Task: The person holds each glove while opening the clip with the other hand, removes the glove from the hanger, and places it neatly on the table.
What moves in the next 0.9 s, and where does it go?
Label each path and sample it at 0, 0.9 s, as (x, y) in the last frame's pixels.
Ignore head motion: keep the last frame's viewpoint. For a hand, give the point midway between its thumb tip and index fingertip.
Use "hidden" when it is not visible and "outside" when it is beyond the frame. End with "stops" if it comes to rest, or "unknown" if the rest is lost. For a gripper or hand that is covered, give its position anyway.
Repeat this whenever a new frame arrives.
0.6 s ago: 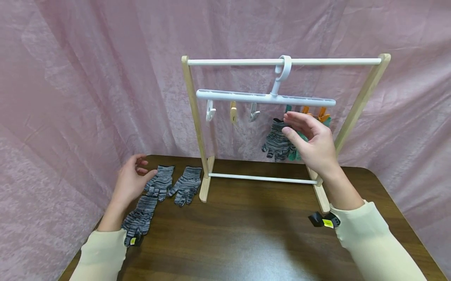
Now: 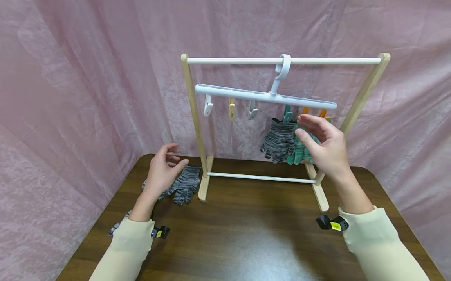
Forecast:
left hand: (182, 152) (237, 143)

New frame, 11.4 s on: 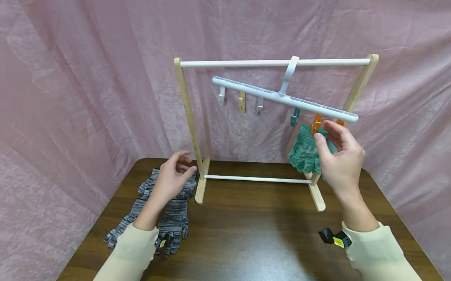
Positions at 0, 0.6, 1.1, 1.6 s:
left hand: (192, 159) (224, 149) (240, 151) (254, 149)
right hand: (318, 128) (316, 124) (312, 123) (312, 119)

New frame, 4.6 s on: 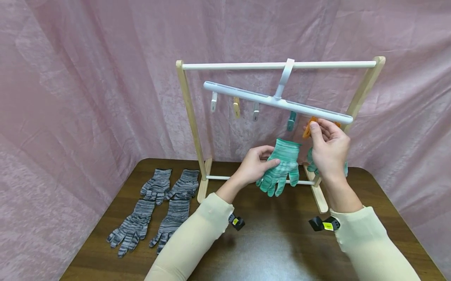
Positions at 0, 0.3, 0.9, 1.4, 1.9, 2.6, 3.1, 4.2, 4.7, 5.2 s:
green knit glove: (280, 167) (273, 169) (258, 175) (240, 181) (226, 193) (217, 207) (215, 217) (212, 220) stops
left hand: (277, 156) (270, 157) (253, 159) (237, 164) (222, 173) (212, 187) (211, 197) (207, 202) stops

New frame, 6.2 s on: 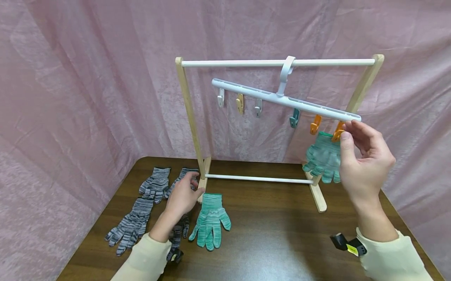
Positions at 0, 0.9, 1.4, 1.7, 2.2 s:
left hand: (200, 180) (207, 166) (220, 161) (229, 159) (244, 158)
right hand: (345, 126) (360, 129) (346, 128) (340, 128) (334, 128)

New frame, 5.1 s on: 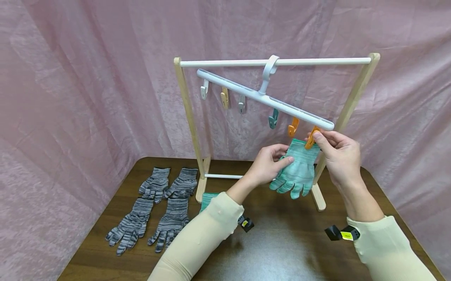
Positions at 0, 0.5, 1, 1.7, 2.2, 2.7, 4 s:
green knit glove: (297, 168) (292, 171) (282, 174) (268, 176) (260, 181) (254, 192) (248, 217)
white clip hanger: (264, 98) (266, 99) (271, 99) (276, 99) stops
left hand: (290, 154) (286, 157) (275, 159) (261, 161) (253, 165) (247, 174) (241, 195)
right hand: (310, 132) (314, 131) (322, 129) (330, 125) (331, 124) (332, 126) (334, 143)

